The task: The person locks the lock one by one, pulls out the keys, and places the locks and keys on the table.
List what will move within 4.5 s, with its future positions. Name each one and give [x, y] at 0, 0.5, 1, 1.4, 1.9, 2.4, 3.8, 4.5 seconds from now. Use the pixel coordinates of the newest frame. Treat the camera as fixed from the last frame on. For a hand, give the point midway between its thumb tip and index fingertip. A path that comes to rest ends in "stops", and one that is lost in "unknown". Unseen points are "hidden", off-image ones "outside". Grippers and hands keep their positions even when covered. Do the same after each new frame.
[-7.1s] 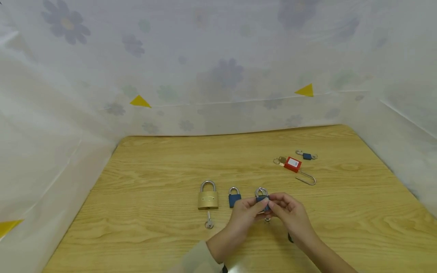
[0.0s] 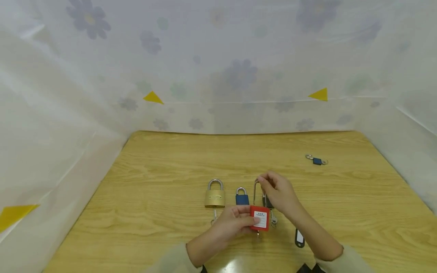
red padlock with long shackle: [259, 217] [257, 215] [255, 212] [253, 208] [243, 190] [243, 191] [243, 189] [223, 180]
red padlock's keys on ring: [258, 234] [256, 235] [254, 230] [252, 228] [245, 210] [245, 210] [248, 209] [250, 199]
left hand: [262, 215] [260, 210] [258, 206] [256, 203] [245, 187] [246, 188] [246, 186] [225, 179]
right hand: [260, 180] [259, 179] [256, 184] [260, 176] [246, 201] [248, 211] [252, 215] [254, 203]

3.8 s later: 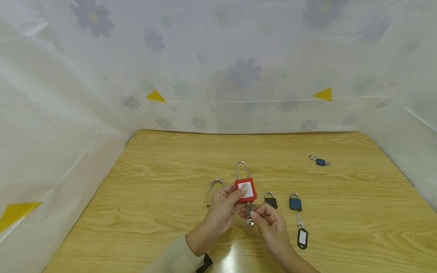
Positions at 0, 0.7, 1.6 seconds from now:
red padlock with long shackle: [245, 189] [225, 180] [224, 190]
red padlock's keys on ring: [250, 209] [252, 199] [243, 177]
left hand: [248, 186] [227, 179] [226, 189]
right hand: [254, 216] [257, 203] [246, 179]

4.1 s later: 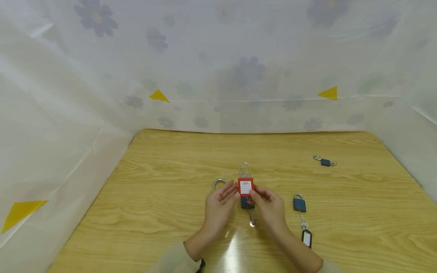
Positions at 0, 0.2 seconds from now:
red padlock with long shackle: [246, 186] [246, 175]
left hand: [238, 187] [240, 178]
right hand: [253, 189] [252, 179]

